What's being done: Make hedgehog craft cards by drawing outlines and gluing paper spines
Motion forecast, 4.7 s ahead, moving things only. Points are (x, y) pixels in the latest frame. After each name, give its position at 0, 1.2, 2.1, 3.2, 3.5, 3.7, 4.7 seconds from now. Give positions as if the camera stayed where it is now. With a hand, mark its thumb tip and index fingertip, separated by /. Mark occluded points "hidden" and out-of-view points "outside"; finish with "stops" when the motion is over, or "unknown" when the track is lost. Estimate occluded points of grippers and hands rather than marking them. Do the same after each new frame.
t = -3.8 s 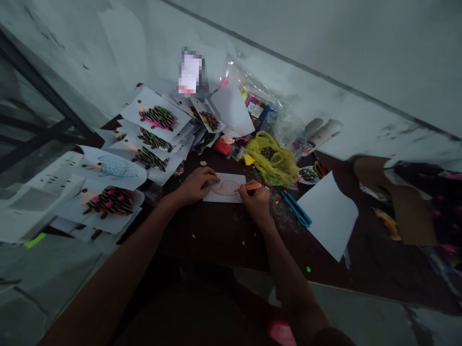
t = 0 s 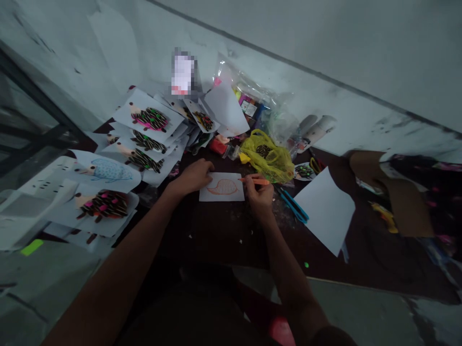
orange marker pen: (256, 181) (246, 186) (240, 183) (240, 186) (246, 186) (242, 192) (233, 191)
left hand: (207, 177)/(213, 171) (209, 176)/(213, 175) (211, 174)/(219, 171) (207, 187)/(215, 176) (206, 191)/(214, 179) (207, 191)/(215, 180) (203, 192)/(214, 177)
right hand: (247, 177)/(244, 182) (238, 183)/(238, 191) (230, 180)/(228, 183) (230, 185)/(229, 192) (235, 184)/(235, 191) (232, 186)/(232, 195) (224, 189)/(223, 191)

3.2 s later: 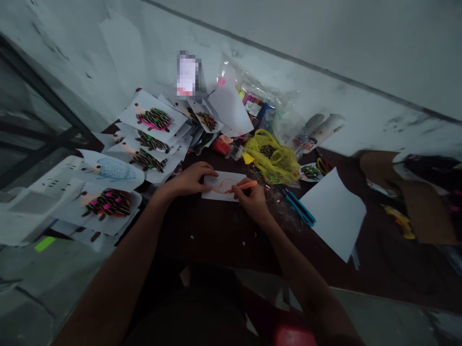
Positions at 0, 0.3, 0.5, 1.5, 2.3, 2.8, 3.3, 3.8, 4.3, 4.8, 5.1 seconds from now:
orange marker pen: (243, 186) (250, 187) (245, 192) (237, 191) (226, 184) stops
right hand: (233, 185)/(232, 192) (239, 184)/(238, 191) (235, 186)/(236, 195) (227, 189)/(226, 191) (217, 181)/(213, 187) (216, 182)/(212, 187) (217, 183)/(214, 187) stops

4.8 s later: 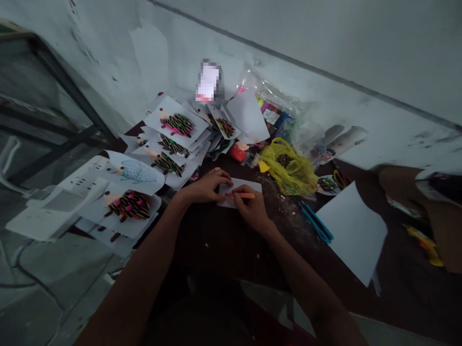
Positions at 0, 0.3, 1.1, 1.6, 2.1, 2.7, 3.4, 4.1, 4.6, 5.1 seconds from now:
orange marker pen: (243, 195) (244, 195) (243, 196) (242, 195) (243, 194) (243, 194) (258, 193) (269, 200) (262, 204) (259, 204)
right hand: (234, 193)/(231, 197) (236, 193)/(233, 196) (235, 194)/(232, 198) (234, 193)/(232, 197) (233, 192)/(232, 195) (235, 192)/(234, 198) (249, 188)/(246, 199) (257, 197)/(256, 203) (252, 201)/(250, 208) (249, 200)/(247, 207)

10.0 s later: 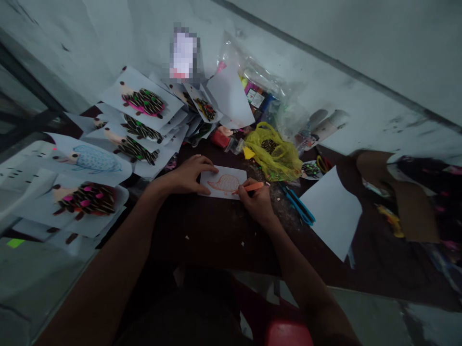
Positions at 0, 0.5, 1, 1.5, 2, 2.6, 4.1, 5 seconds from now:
orange marker pen: (250, 187) (250, 187) (251, 187) (257, 186) (265, 183) (271, 176) hidden (252, 178)
left hand: (211, 193)/(218, 174) (210, 193)/(218, 174) (211, 193)/(218, 174) (210, 192)/(218, 174) (209, 189)/(217, 173) (204, 168)/(209, 164) (206, 160)/(213, 158) (196, 144)/(205, 143)
right hand: (239, 186)/(240, 194) (239, 187)/(241, 195) (241, 184)/(242, 192) (245, 185)/(247, 192) (254, 180)/(255, 189) (257, 176)/(253, 186) (248, 180)/(248, 187) (233, 184)/(227, 184)

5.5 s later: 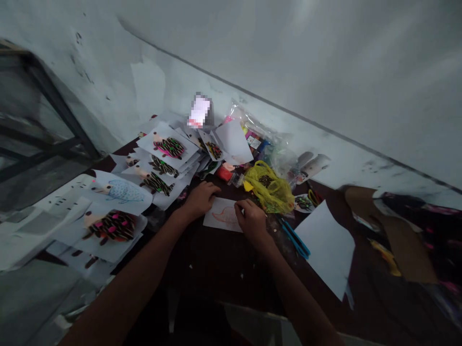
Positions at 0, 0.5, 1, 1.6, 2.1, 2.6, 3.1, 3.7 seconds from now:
small clear packet of peach clay: (230, 166) (230, 166) (230, 166) (230, 166) (226, 165) (219, 177) (222, 190) (222, 192)
left hand: (213, 195)/(221, 193) (214, 194)/(220, 194) (214, 193)/(221, 193) (215, 192)/(222, 192) (215, 194)/(224, 194) (224, 180)/(226, 180) (227, 193)/(225, 187) (225, 190)/(226, 189)
right hand: (236, 205)/(233, 208) (243, 182)/(241, 180) (228, 183)/(225, 182) (241, 173)/(239, 175) (225, 165)/(228, 167) (223, 190)/(218, 181) (232, 189)/(228, 192) (230, 193)/(231, 197)

